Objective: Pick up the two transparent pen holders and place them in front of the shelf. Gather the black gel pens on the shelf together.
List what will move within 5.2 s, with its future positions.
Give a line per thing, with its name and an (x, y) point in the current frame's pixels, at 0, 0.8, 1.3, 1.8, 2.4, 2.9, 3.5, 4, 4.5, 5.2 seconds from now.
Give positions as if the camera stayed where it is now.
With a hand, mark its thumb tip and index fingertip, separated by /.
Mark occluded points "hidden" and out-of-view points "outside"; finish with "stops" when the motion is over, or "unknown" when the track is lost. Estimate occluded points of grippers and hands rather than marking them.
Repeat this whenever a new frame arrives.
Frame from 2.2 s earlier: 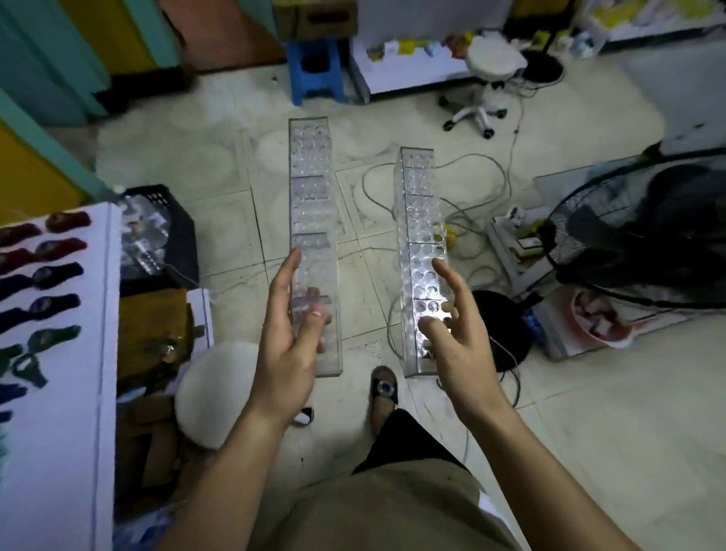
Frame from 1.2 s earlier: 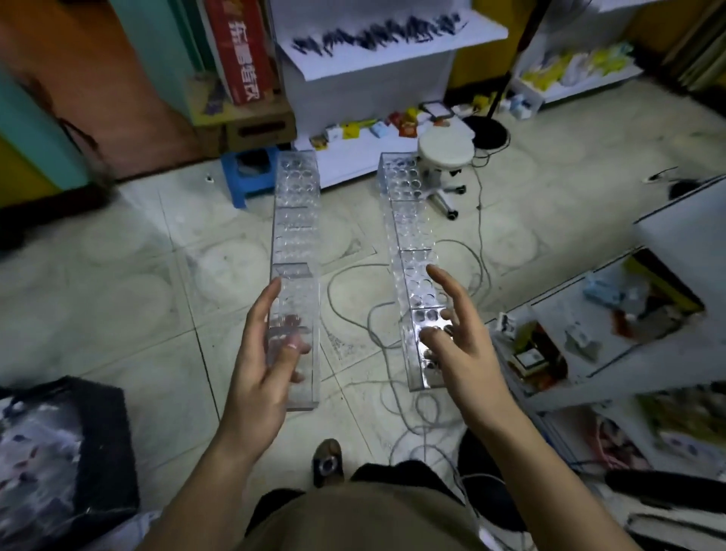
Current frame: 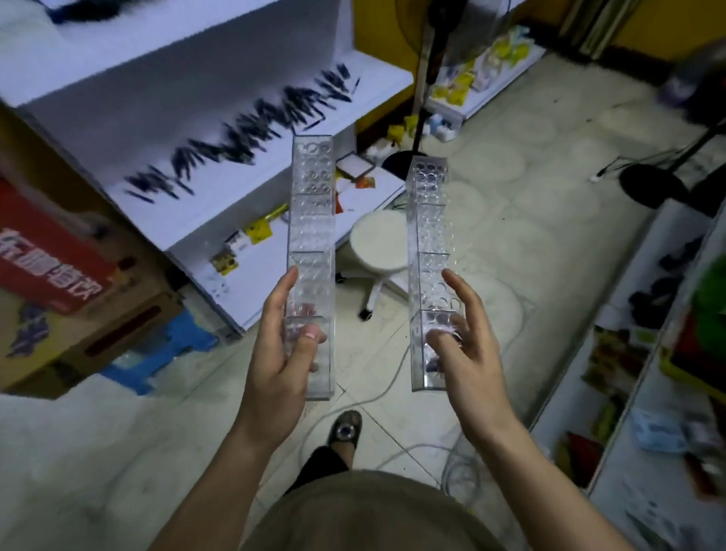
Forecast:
transparent pen holder: (311, 265) (469, 61) (465, 13) (419, 14) (389, 36) (372, 64) (374, 65) stops
transparent pen holder: (431, 273) (538, 65) (513, 6) outside (406, 29) (383, 57) (382, 62) stops
pile of black gel pens: (240, 134) (240, 134) (240, 134) (240, 134) (240, 134) (240, 134) (240, 134) (240, 134) (240, 134) (267, 128)
left hand: (313, 324)/(297, 274) (470, 82)/(465, 54) (471, 29)/(462, 9) (431, 21)/(418, 11) (396, 40)/(382, 29) (377, 63)/(367, 69) (380, 64)/(378, 74) (396, 69)/(375, 70) (357, 90)/(345, 86) (313, 109)/(299, 109)
right hand: (430, 328)/(442, 270) (534, 88)/(551, 47) (517, 21)/outside outside (417, 28)/(409, 11) (392, 62)/(391, 56) (388, 65)/(390, 50) (394, 62)/(399, 52) (375, 71)/(374, 61) (345, 94)/(338, 89)

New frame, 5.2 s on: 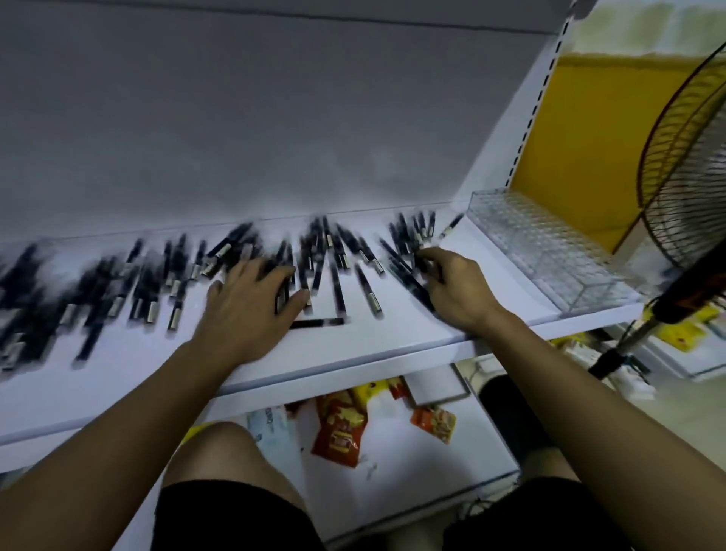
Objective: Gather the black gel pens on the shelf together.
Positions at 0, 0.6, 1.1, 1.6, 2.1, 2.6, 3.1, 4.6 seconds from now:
pile of black gel pens: (227, 278) (265, 250) (301, 249) (292, 257) (276, 260) (178, 277) (192, 278) (250, 274)
left hand: (306, 291)/(291, 272) (316, 293)/(321, 293) (338, 272)/(353, 272) (329, 265)/(345, 257) (312, 269)/(300, 237) (136, 252)/(123, 226) outside outside/(26, 276)
right hand: (431, 279)/(420, 262) (426, 270)/(427, 247) (413, 266)/(422, 241) (403, 266)/(421, 239) (387, 241)/(395, 225) (261, 232)/(266, 215) (58, 296)/(70, 258) (34, 349)/outside

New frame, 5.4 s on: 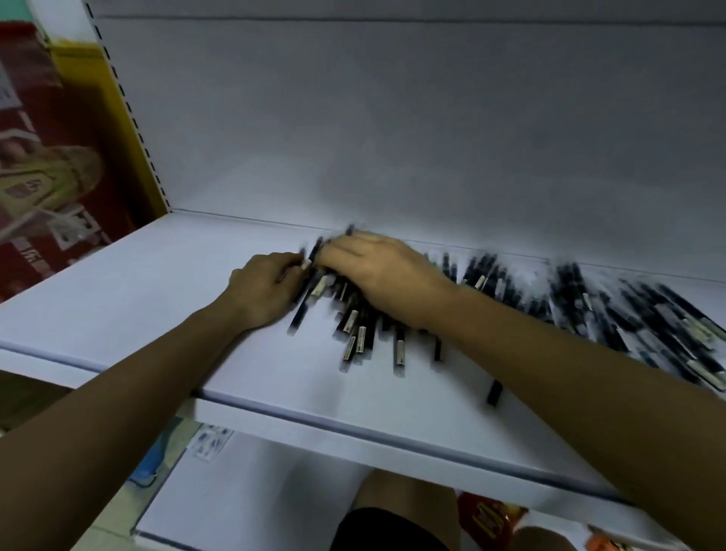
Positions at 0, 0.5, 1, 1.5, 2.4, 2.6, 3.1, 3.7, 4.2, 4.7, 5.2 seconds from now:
pile of black gel pens: (488, 307) (473, 311) (510, 320) (524, 320) (519, 325) (521, 326) (518, 326) (517, 323) (493, 317) (479, 310) (494, 315)
left hand: (302, 265)/(309, 271) (354, 247)/(345, 245) (441, 282)/(413, 246) (477, 278)/(447, 252) (484, 285)/(456, 251) (477, 270)/(458, 246) (470, 276)/(451, 250) (449, 267)/(437, 239) (438, 254)/(433, 236) (456, 300)/(436, 294) (455, 278)/(443, 241)
right hand: (354, 273)/(319, 258) (447, 265)/(431, 254) (511, 300)/(520, 269) (554, 280)/(559, 257) (584, 317)/(614, 292) (592, 332)/(618, 318) (596, 333)/(609, 331) (629, 315)/(635, 314) (500, 261)/(508, 252) (471, 222)/(507, 218) (529, 228)/(533, 205)

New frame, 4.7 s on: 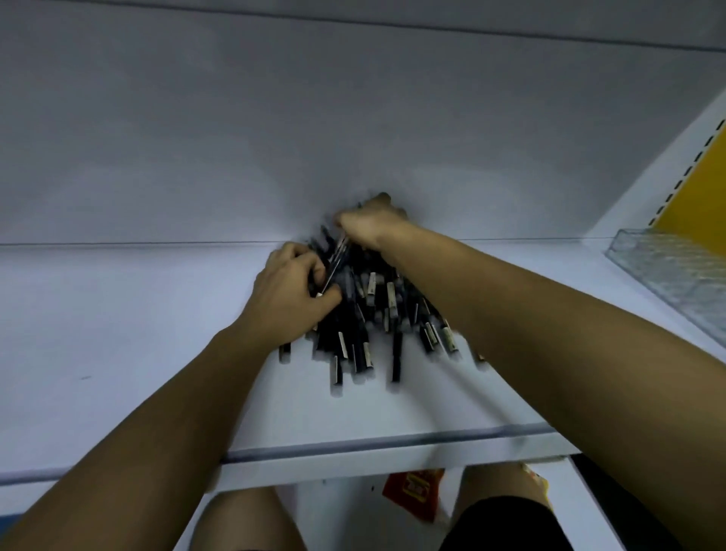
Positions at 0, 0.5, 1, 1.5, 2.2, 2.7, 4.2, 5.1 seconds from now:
pile of black gel pens: (363, 298) (376, 298) (371, 297) (374, 293) (370, 292) (362, 296) (256, 307) (243, 295)
left hand: (338, 292)/(319, 290) (334, 271)/(318, 237) (327, 268)/(328, 234) (344, 280)/(330, 235) (325, 259)/(311, 231) (298, 250)/(271, 241) (211, 257)/(209, 236) (378, 262)/(366, 230)
right hand: (342, 215)/(376, 207) (390, 214)/(392, 193) (430, 256)/(425, 226) (464, 301)/(464, 269) (477, 279)/(481, 266) (395, 234)/(404, 224) (272, 242)/(289, 232) (523, 268)/(528, 259)

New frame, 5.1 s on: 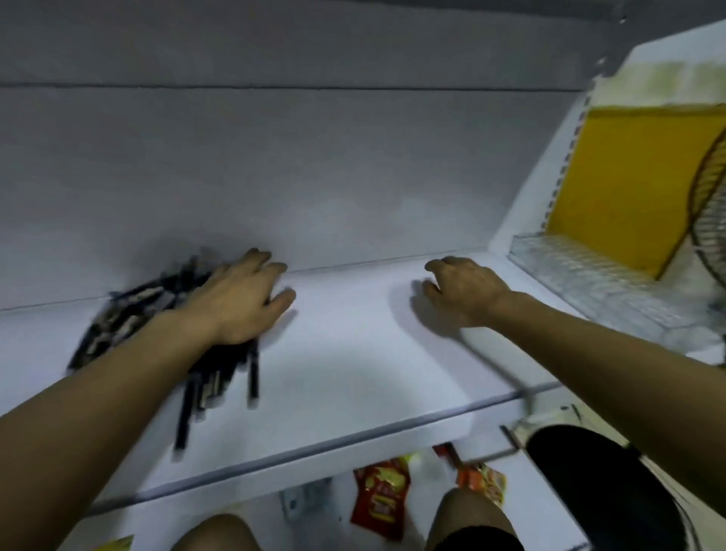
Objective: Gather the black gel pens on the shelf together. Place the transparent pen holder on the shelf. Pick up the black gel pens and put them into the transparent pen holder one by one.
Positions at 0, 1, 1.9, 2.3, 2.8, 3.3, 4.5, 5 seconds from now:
transparent pen holder: (590, 293) (513, 282) (436, 300) (413, 290) (411, 290) (406, 285) stops
pile of black gel pens: (168, 335) (168, 335) (168, 335) (168, 335) (168, 335) (168, 335) (181, 346) (178, 348)
left hand: (292, 290)/(283, 262) (385, 311)/(380, 286) (358, 313)/(362, 271) (343, 306)/(344, 265) (340, 308)/(341, 267) (311, 293)/(300, 243) (185, 280)/(162, 278) (180, 288)/(170, 284)
right hand: (425, 279)/(432, 271) (522, 299)/(530, 261) (433, 296)/(446, 273) (445, 289)/(453, 264) (441, 294)/(447, 267) (413, 293)/(411, 258) (241, 328)/(248, 314) (241, 327)/(247, 314)

